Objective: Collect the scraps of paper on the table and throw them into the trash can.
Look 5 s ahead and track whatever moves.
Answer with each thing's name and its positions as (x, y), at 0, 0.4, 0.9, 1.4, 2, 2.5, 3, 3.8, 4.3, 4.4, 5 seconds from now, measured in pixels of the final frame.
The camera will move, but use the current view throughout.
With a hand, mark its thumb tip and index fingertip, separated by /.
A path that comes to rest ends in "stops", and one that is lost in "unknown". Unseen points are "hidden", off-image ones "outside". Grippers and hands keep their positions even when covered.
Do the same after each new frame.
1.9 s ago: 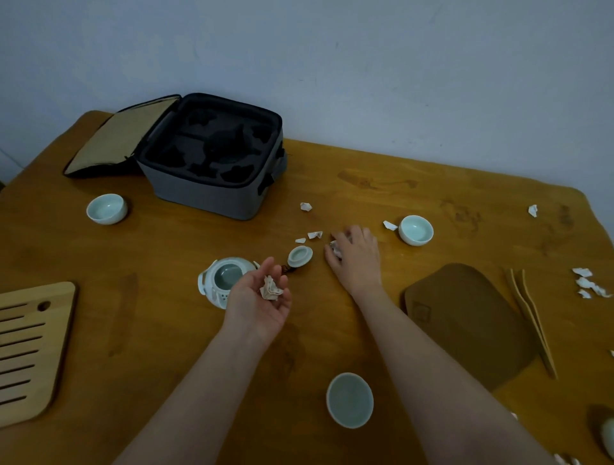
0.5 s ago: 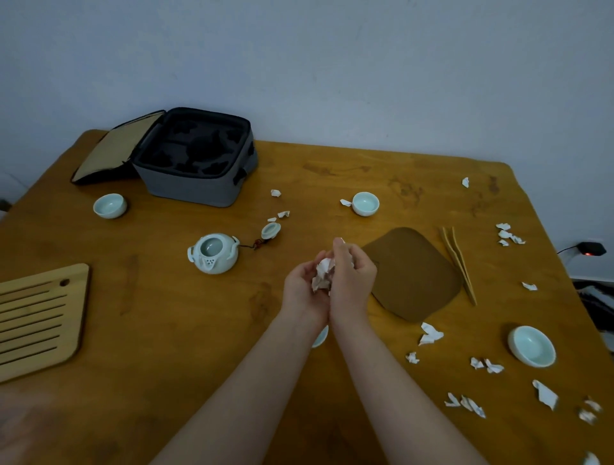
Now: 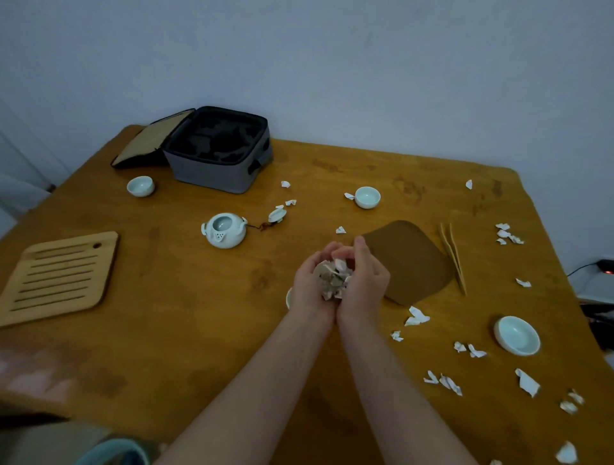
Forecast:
handful of crumpled paper scraps: (333, 279) (352, 347) outside outside outside outside outside hidden hidden hidden hidden
left hand: (324, 254)/(344, 245) (331, 310)/(350, 293) outside outside outside outside outside (412, 430)/(402, 407) (410, 425)/(417, 423) (409, 421)/(418, 417) (385, 351)/(388, 336)
right hand: (356, 237)/(331, 254) (390, 298)/(369, 280) outside outside outside outside outside (494, 456)/(478, 440) (456, 410)/(441, 400) (448, 393)/(434, 377) (417, 381)/(437, 322)

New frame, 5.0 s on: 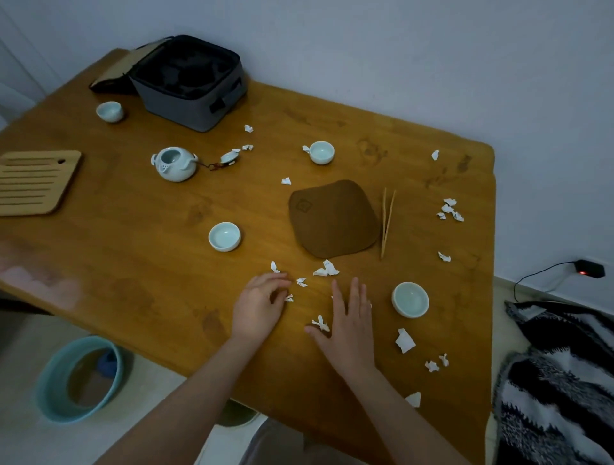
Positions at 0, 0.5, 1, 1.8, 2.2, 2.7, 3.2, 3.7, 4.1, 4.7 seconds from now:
bunch of white paper scraps: (326, 269) (299, 279) (292, 277) (319, 282) (316, 293) (314, 291) (307, 287) (286, 275) (272, 275) (270, 283)
left hand: (283, 291)/(290, 280) (287, 288)/(295, 271) (258, 282)/(268, 271) (284, 281)/(292, 272) (304, 273)/(329, 267) (312, 271)/(330, 264) (308, 274)/(326, 267) (279, 251)/(291, 262) (264, 244)/(274, 259) (260, 248)/(271, 264)
right hand: (304, 320)/(338, 275) (288, 300)/(299, 265) (283, 288)/(290, 274) (321, 249)/(321, 267) (320, 258)/(314, 270) (318, 260)/(304, 256) (316, 266)/(311, 250) (350, 279)/(351, 259) (319, 290)/(326, 272) (310, 276)/(304, 263)

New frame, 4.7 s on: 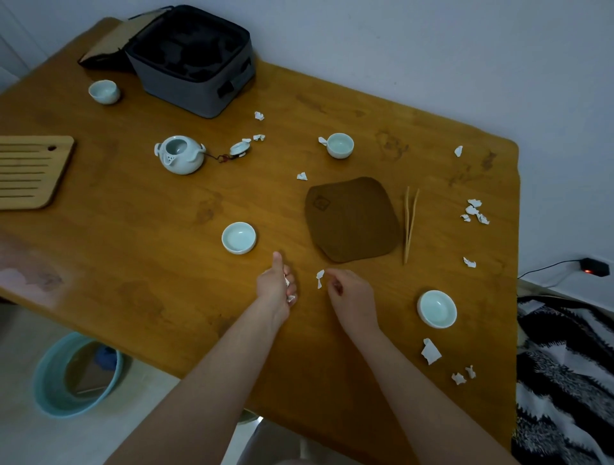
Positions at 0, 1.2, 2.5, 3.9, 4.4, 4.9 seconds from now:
bunch of white paper scraps: (289, 290) (276, 290) (319, 322) (406, 396) (414, 385) (418, 385)
large white paper scrap: (431, 351) (431, 351) (431, 351) (431, 351) (431, 356) (431, 376)
triangular white paper scrap: hidden hidden (457, 435) (417, 392) hidden hidden
left hand: (278, 252)/(292, 270) (281, 265)/(287, 270) (317, 293)/(324, 308) (396, 357)/(414, 379) (388, 348)/(406, 368) (402, 360)/(430, 380)
right hand: (331, 282)/(325, 268) (316, 278)/(314, 280) (409, 306)/(402, 293) (407, 379)/(410, 391) (430, 360)/(417, 340) (419, 378)/(420, 378)

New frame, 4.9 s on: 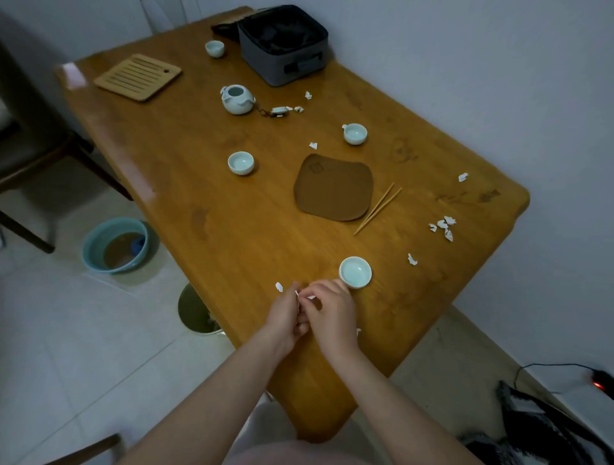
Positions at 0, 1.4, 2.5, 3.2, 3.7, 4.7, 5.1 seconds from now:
bunch of white paper scraps: (298, 302) (281, 292) (280, 307) (330, 311) (352, 303) (364, 278) (388, 271)
pair of small crumpled paper scraps: (358, 332) (358, 332) (348, 330) (339, 299) hidden hidden hidden
left hand: (298, 282)/(307, 300) (289, 276)/(289, 282) (280, 274)/(283, 291) (326, 289)/(343, 289) (343, 276)/(373, 282) (346, 247)/(363, 260) (361, 243)/(380, 254)
right hand: (301, 296)/(301, 296) (293, 279)/(289, 278) (339, 325)/(350, 314) (334, 303)/(338, 299) (350, 296)/(345, 291) (410, 258)/(408, 245) (408, 246)/(403, 248)

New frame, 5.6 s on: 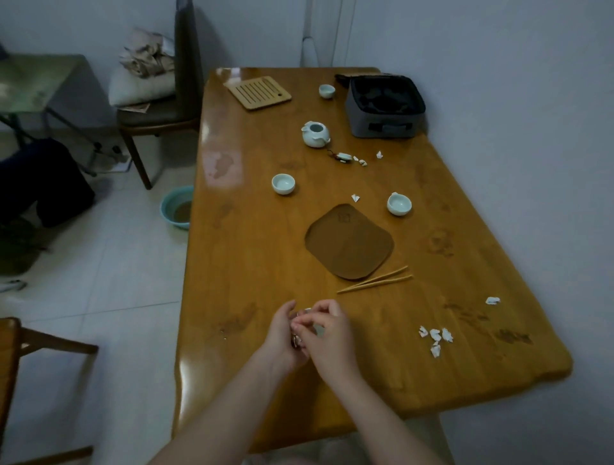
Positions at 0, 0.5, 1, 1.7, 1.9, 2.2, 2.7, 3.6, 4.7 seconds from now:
bunch of white paper scraps: (296, 337) (186, 329) (150, 274) (157, 253) (168, 255) (189, 263) (201, 260) hidden hidden
left hand: (295, 302)/(306, 313) (206, 291)/(203, 308) (159, 254)/(163, 257) (156, 238)/(173, 238) (170, 243)/(178, 241) (187, 251)/(200, 256) (190, 243)/(201, 257) (142, 204)/(157, 206) (264, 276)/(276, 274)
right hand: (294, 324)/(293, 323) (184, 305)/(183, 299) (166, 254)/(151, 251) (166, 238)/(164, 246) (170, 237)/(180, 252) (194, 245)/(200, 261) (216, 269)/(216, 270) (165, 220)/(163, 215) (362, 320)/(364, 310)

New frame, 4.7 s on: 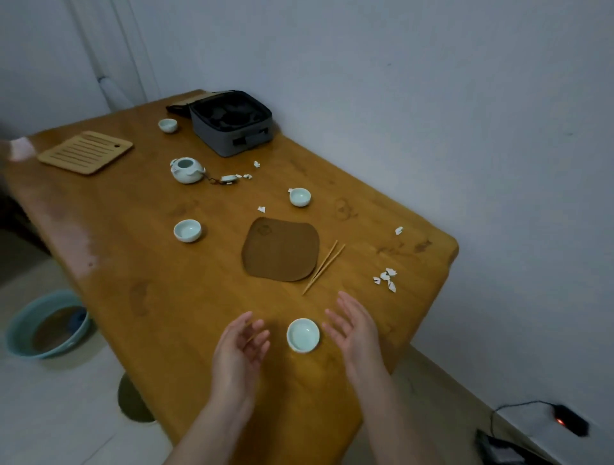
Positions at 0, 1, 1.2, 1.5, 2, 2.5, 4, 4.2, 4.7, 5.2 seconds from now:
small cluster of white paper scraps: (387, 279) (382, 275) (386, 262) (385, 253) (379, 239) (367, 250) (289, 310) (271, 329) (202, 345) (147, 326)
left hand: (243, 322)/(253, 313) (353, 269)/(354, 267) (364, 267)/(362, 265) (379, 247)/(383, 237) (371, 226)/(386, 222) (359, 237)/(370, 237) (279, 294)/(289, 292) (261, 310)/(270, 307) (193, 326)/(205, 311) (140, 306)/(156, 292)
right hand: (345, 299)/(340, 291) (383, 269)/(377, 267) (385, 261)/(381, 265) (384, 249)/(379, 245) (400, 211)/(393, 211) (396, 229)/(390, 231) (306, 286)/(298, 270) (290, 302)/(283, 288) (246, 297)/(237, 292) (201, 295)/(188, 289)

